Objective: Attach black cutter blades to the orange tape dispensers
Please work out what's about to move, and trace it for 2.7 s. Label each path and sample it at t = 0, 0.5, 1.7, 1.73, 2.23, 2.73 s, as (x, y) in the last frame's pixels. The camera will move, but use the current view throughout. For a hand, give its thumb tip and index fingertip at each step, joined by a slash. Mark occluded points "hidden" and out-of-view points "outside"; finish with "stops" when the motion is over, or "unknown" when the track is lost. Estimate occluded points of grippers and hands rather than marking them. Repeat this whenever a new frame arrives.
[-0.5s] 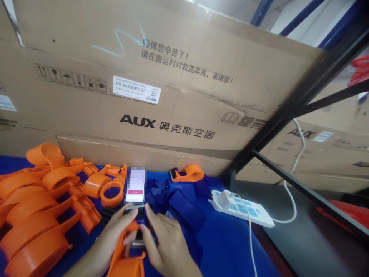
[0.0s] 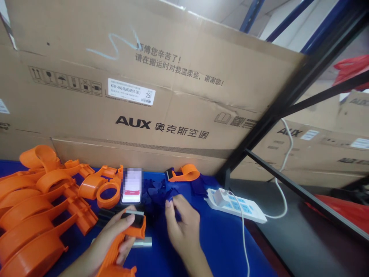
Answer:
orange tape dispenser: (120, 248) (121, 246) (109, 237) (108, 237) (103, 243) (126, 248)
black cutter piece: hidden hidden hidden hidden (140, 211) (151, 221)
left hand: (133, 209)/(134, 226) (134, 207)/(129, 228) (109, 192)/(117, 192) (108, 193)/(116, 189) (104, 199)/(106, 207) (139, 213)/(139, 222)
right hand: (172, 198)/(170, 212) (197, 189)/(193, 186) (150, 214)/(146, 208) (148, 215)/(144, 209) (146, 211)/(140, 207) (139, 217)/(137, 213)

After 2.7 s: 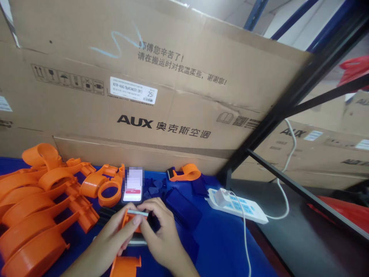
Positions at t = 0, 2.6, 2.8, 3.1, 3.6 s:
orange tape dispenser: (127, 246) hidden (212, 238) stops

